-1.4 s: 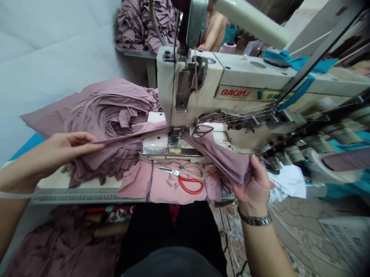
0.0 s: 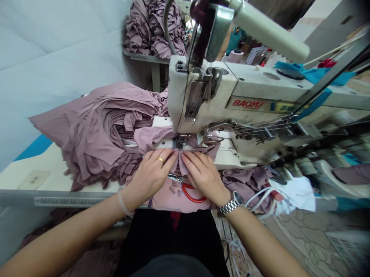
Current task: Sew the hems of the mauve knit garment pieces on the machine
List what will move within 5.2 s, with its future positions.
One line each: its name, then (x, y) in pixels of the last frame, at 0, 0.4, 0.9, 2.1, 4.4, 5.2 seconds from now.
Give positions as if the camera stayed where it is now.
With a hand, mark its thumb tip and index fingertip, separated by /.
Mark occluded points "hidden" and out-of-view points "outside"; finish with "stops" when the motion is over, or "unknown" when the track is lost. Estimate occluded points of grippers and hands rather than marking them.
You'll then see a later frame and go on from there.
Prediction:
mauve knit garment piece: (156, 137) (155, 137) (156, 137) (159, 138) (157, 126) hidden
mauve knit garment piece: hidden hidden hidden hidden (136, 97) (148, 117)
left hand: (168, 165)/(178, 154) (169, 164)/(177, 154) (169, 163)/(178, 153) (176, 163)/(178, 155) (128, 96)/(122, 96) (103, 111)/(109, 107)
right hand: (189, 169)/(182, 156) (183, 167)/(180, 154) (183, 167)/(180, 154) (185, 160)/(179, 153) unknown

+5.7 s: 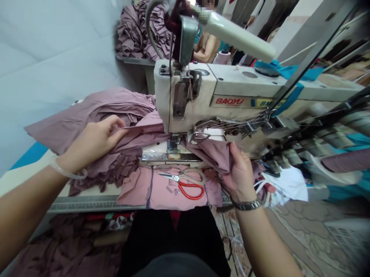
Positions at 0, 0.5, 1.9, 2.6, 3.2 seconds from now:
left hand: (128, 132)/(123, 129) (127, 139)/(120, 145) (165, 163)/(172, 152) (165, 161)/(172, 150) (169, 162)/(172, 154)
right hand: (232, 142)/(226, 141) (197, 165)/(194, 160) (178, 164)/(173, 156) (175, 161)/(174, 148) (178, 159)/(173, 151)

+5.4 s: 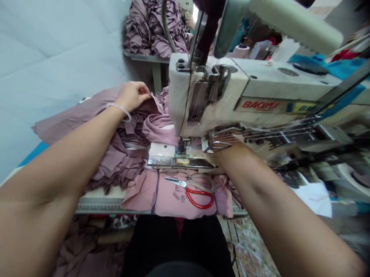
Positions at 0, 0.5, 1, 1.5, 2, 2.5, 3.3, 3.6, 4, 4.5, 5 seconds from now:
mauve knit garment piece: (147, 104) (148, 114) (155, 130) (162, 137) (158, 134) (159, 133) (159, 133) (158, 132) (157, 133) (159, 135) (160, 136)
left hand: (152, 96)/(148, 96) (143, 113)/(145, 115) (112, 123)/(106, 124) (173, 175)/(180, 156) (167, 158)/(176, 158) (170, 170)/(180, 157) (175, 169)/(182, 156) (173, 167)/(181, 155) (174, 167)/(182, 157) (174, 163)/(180, 157) (171, 163)/(181, 155)

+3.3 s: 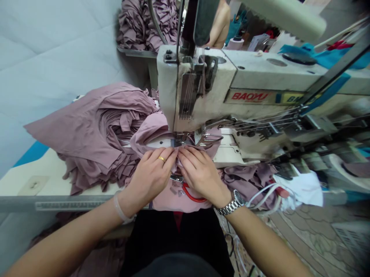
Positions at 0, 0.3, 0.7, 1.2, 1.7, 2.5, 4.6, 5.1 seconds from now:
mauve knit garment piece: hidden hidden hidden hidden hidden hidden (138, 114) (155, 129)
left hand: (170, 164)/(177, 151) (169, 162)/(177, 151) (169, 162)/(177, 152) (169, 159)/(176, 153) (167, 158)/(176, 150) (168, 156)/(176, 150) (112, 115)/(121, 112) (144, 134)/(131, 136)
right hand: (181, 166)/(177, 154) (180, 164)/(178, 151) (182, 162)/(177, 150) (181, 158)/(176, 152) (182, 154)/(177, 150) (184, 157)/(179, 150) unknown

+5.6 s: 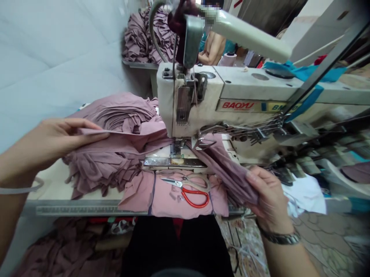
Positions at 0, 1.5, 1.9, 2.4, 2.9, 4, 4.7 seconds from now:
mauve knit garment piece: (149, 139) (153, 135) (153, 135) (153, 134) (153, 134) (157, 138) (156, 137)
right hand: (238, 175)/(242, 184) (187, 173)/(182, 162) (186, 171)/(178, 159) (182, 172)/(177, 159) (183, 172)/(179, 157) (181, 164)/(176, 157) (187, 159)/(179, 153)

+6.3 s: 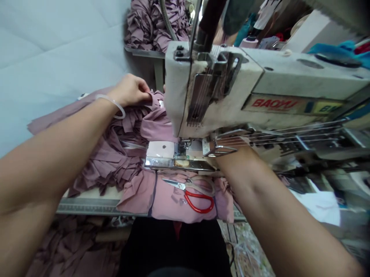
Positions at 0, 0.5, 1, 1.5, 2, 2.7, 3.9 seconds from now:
mauve knit garment piece: (145, 106) (149, 125) (148, 132) (158, 137) (155, 136) stops
left hand: (152, 92)/(145, 93) (124, 126)/(130, 122) unknown

